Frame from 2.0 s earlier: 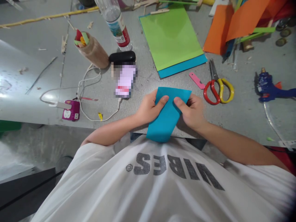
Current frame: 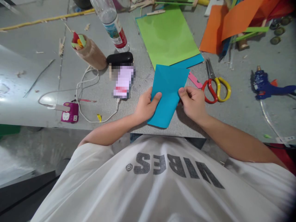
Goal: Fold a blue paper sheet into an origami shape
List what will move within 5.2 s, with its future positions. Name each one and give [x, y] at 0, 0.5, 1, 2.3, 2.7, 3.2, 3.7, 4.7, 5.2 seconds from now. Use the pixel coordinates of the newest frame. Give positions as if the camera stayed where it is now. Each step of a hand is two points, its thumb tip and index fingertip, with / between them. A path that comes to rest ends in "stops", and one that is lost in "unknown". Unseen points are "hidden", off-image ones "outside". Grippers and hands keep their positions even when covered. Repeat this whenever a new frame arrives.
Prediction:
folded blue paper sheet: [168, 94] [165, 90] [158, 83] [200, 67] [196, 70] [201, 74] [197, 76] [195, 75] [190, 72]
left hand: [163, 91]/[158, 96] [158, 88]/[157, 90] [151, 88]/[151, 86] [166, 95]/[160, 97] [161, 91]/[156, 86] [159, 93]/[155, 81] [159, 97]/[155, 82] [159, 95]/[155, 84] [158, 90]/[153, 81]
right hand: [177, 86]/[180, 101] [171, 92]/[176, 104] [168, 98]/[174, 105] [189, 84]/[190, 84] [185, 88]/[182, 87] [169, 100]/[171, 97] [171, 100]/[171, 98] [159, 109]/[163, 108] [167, 99]/[175, 110]

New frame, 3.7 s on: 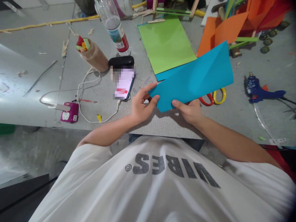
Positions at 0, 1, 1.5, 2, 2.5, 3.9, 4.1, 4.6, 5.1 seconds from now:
folded blue paper sheet: [194, 80] [193, 79] [188, 76] [185, 74] [183, 77] [176, 108] stops
left hand: [158, 99]/[155, 85] [159, 96]/[155, 86] [158, 92]/[153, 83] [159, 93]/[153, 83] [159, 93]/[154, 83] [163, 103]/[162, 91] [162, 106]/[164, 95] [160, 106]/[161, 93] [122, 101]/[111, 74]
right hand: [170, 101]/[170, 100] [158, 110]/[162, 109] [166, 100]/[174, 112] [195, 74]/[197, 92] [210, 68]/[206, 78] unknown

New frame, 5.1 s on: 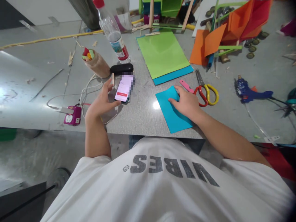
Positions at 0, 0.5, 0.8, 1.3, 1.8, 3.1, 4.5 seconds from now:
left hand: [122, 104]/[112, 80] [124, 101]/[113, 80] [121, 100]/[113, 81] [118, 101]/[115, 84] [118, 101]/[117, 83] [135, 95]/[131, 80] [122, 98]/[118, 73]

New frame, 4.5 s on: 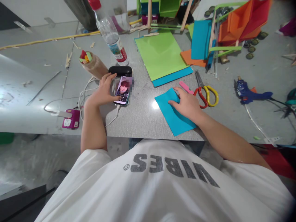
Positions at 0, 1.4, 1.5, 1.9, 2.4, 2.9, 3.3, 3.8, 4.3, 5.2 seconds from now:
folded blue paper sheet: [174, 113] [174, 113] [174, 113] [174, 113] [174, 113] [174, 113] [174, 113] [174, 113] [174, 113] [162, 115]
left hand: [121, 100]/[116, 74] [121, 94]/[123, 86] [120, 93]/[123, 85] [122, 94]/[124, 83] [129, 95]/[125, 78] [125, 93]/[123, 83] [119, 92]/[123, 86] [121, 94]/[128, 87] [114, 88]/[119, 76] [160, 97]/[157, 102]
right hand: [170, 101]/[173, 88] [170, 101]/[174, 88] [170, 101]/[174, 88] [170, 101]/[174, 88] [170, 101]/[174, 88] [170, 101]/[173, 88] [170, 101]/[174, 88] [170, 102]/[173, 88] [169, 101]/[172, 88] [159, 108]/[164, 105]

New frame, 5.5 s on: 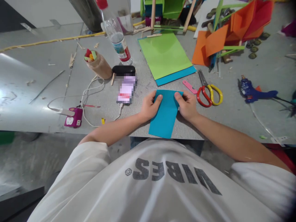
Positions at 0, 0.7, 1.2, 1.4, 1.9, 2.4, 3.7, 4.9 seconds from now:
folded blue paper sheet: [166, 113] [167, 113] [164, 107] [161, 101] [160, 95] [156, 89] [165, 106] [165, 98]
left hand: [163, 93]/[157, 102] [161, 93]/[157, 101] [157, 90]/[155, 96] [153, 86]/[151, 92] [156, 89]/[152, 87] [149, 86]/[146, 85] [159, 93]/[159, 93] [161, 94]/[157, 93]
right hand: [174, 92]/[179, 102] [177, 84]/[181, 97] [172, 90]/[177, 101] [169, 93]/[173, 102] [167, 94]/[174, 103] [163, 100]/[172, 107] [170, 94]/[173, 95] [170, 95]/[174, 93]

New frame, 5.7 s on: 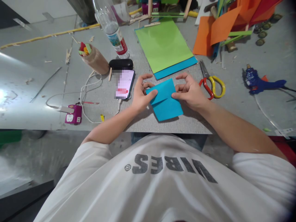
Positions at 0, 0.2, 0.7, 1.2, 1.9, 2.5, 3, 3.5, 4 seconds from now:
folded blue paper sheet: [164, 100] [164, 110] [163, 114] [163, 115] [162, 113] [161, 111] [163, 101] [162, 100] [164, 108]
left hand: [159, 91]/[152, 78] [164, 100]/[160, 97] [166, 98]/[160, 98] [164, 98]/[159, 99] [162, 97]/[159, 96] [163, 100]/[159, 97] [163, 98]/[155, 94] [163, 101]/[160, 95] [168, 115]/[165, 106]
right hand: [167, 96]/[176, 80] [165, 107]/[171, 89] [163, 112]/[169, 94] [162, 113]/[168, 96] [161, 112]/[168, 97] [161, 109]/[169, 94] [170, 96]/[170, 96] [170, 100]/[172, 100] [167, 98]/[178, 92]

